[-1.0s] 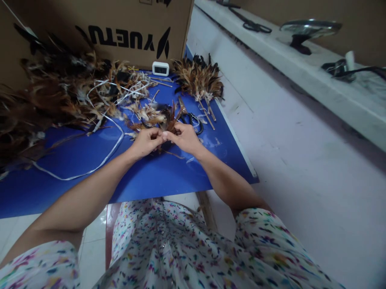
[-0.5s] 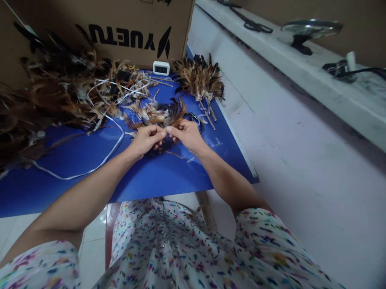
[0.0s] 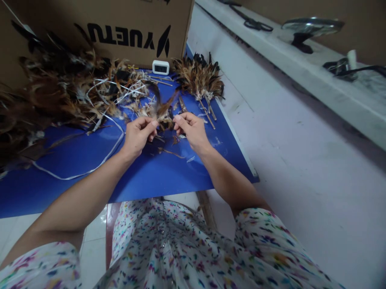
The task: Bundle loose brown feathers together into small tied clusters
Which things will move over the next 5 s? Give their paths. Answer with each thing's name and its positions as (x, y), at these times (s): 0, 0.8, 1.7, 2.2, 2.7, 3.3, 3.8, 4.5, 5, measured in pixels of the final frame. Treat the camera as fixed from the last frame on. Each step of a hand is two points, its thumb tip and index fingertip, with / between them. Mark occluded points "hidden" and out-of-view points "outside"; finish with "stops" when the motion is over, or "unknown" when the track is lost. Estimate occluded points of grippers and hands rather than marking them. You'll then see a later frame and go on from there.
small bunch of brown feathers: (160, 111) (134, 95) (141, 99) (143, 100) (159, 113) (160, 112) (167, 117) (169, 121) (168, 121)
left hand: (160, 122)/(155, 127) (140, 105)/(137, 115) (144, 109)/(142, 118) (147, 112)/(144, 120) (161, 123)/(154, 126) (160, 123)/(156, 127) (166, 129)/(160, 132) (169, 133)/(162, 137) (169, 133)/(162, 137)
right hand: (173, 116)/(175, 124) (162, 138)/(159, 133) (157, 137)/(156, 138) (166, 127)/(165, 129) (162, 130)/(165, 127) (161, 130)/(165, 131) (166, 126)/(170, 126) stops

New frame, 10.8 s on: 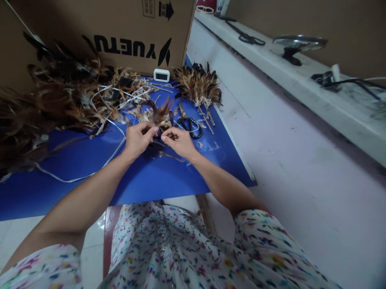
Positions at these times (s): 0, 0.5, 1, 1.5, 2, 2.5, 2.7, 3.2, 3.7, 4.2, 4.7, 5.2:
small bunch of brown feathers: (158, 116) (121, 95) (113, 93) (120, 98) (138, 105) (146, 109) (156, 115) (163, 121) stops
left hand: (157, 128)/(155, 133) (128, 107)/(127, 114) (124, 106)/(123, 114) (127, 110)/(128, 117) (142, 116)/(140, 122) (150, 121)/(146, 126) (156, 126)/(153, 130) (162, 132)/(158, 136) stops
right hand: (162, 137)/(162, 138) (161, 140)/(161, 141) (148, 136)/(146, 134) (145, 126)/(149, 128) (163, 125)/(169, 124) (171, 126)/(174, 120) (171, 124)/(174, 120) (166, 129)/(169, 124) (166, 129)/(169, 125) (163, 131)/(166, 126) (161, 130)/(162, 131) (162, 131)/(164, 135)

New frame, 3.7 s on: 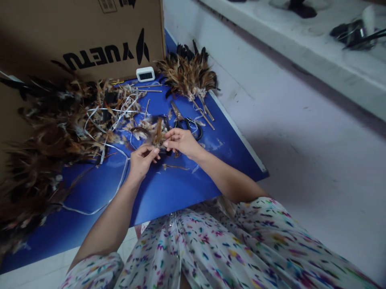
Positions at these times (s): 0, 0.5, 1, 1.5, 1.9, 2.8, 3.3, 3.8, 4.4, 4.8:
small bunch of brown feathers: (157, 136) (155, 136) (155, 137) (157, 137) (161, 140) (162, 145) (162, 148) stops
left hand: (160, 150)/(158, 153) (159, 149)/(156, 153) (159, 150)/(157, 152) (161, 150)/(158, 154) (160, 150)/(159, 157) (164, 152)/(160, 160) (162, 154)/(159, 161) (162, 155)/(160, 162) (161, 155)/(160, 161) (160, 155)/(163, 156)
right hand: (163, 144)/(166, 138) (161, 149)/(163, 140) (158, 149)/(160, 147) (160, 149)/(163, 150) (161, 142)/(164, 141) (165, 151)/(167, 150) (164, 154)/(167, 151) (166, 155)/(168, 152) stops

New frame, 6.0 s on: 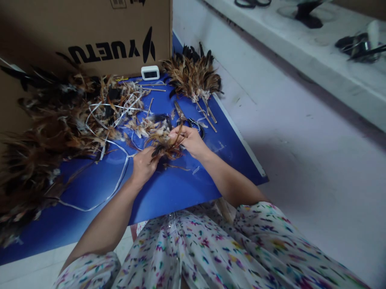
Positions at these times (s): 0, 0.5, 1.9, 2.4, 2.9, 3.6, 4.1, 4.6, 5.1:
small bunch of brown feathers: (166, 145) (162, 143) (145, 131) (146, 131) (148, 132) (151, 132) (153, 133) (156, 134) (159, 135)
short thin white string: (198, 128) (198, 128) (198, 128) (184, 137) (185, 139) (202, 138) (216, 148) (230, 142) (212, 149)
left hand: (160, 152)/(161, 155) (157, 150)/(157, 156) (150, 143)/(150, 150) (150, 143)/(151, 150) unknown
right hand: (167, 134)/(173, 137) (164, 146)/(169, 143) (171, 140)/(170, 141) (186, 132)/(182, 132) (185, 133)/(184, 135) (205, 117)/(209, 121) (224, 120)/(228, 124) (265, 106)/(268, 112) (219, 142)/(220, 144)

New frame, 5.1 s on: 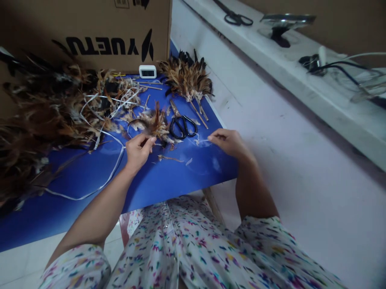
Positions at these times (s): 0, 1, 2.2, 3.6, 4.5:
small bunch of brown feathers: (156, 126) (163, 133) stops
short thin white string: (204, 141) (220, 146) (220, 150) stops
left hand: (154, 138)/(153, 144) (165, 144)/(160, 151) (166, 145)/(163, 152) (167, 145)/(163, 152) (163, 144)/(159, 151)
right hand: (210, 136)/(211, 138) (171, 136)/(173, 138) (168, 143)/(168, 147) (168, 146)/(169, 151) (167, 147)/(165, 150)

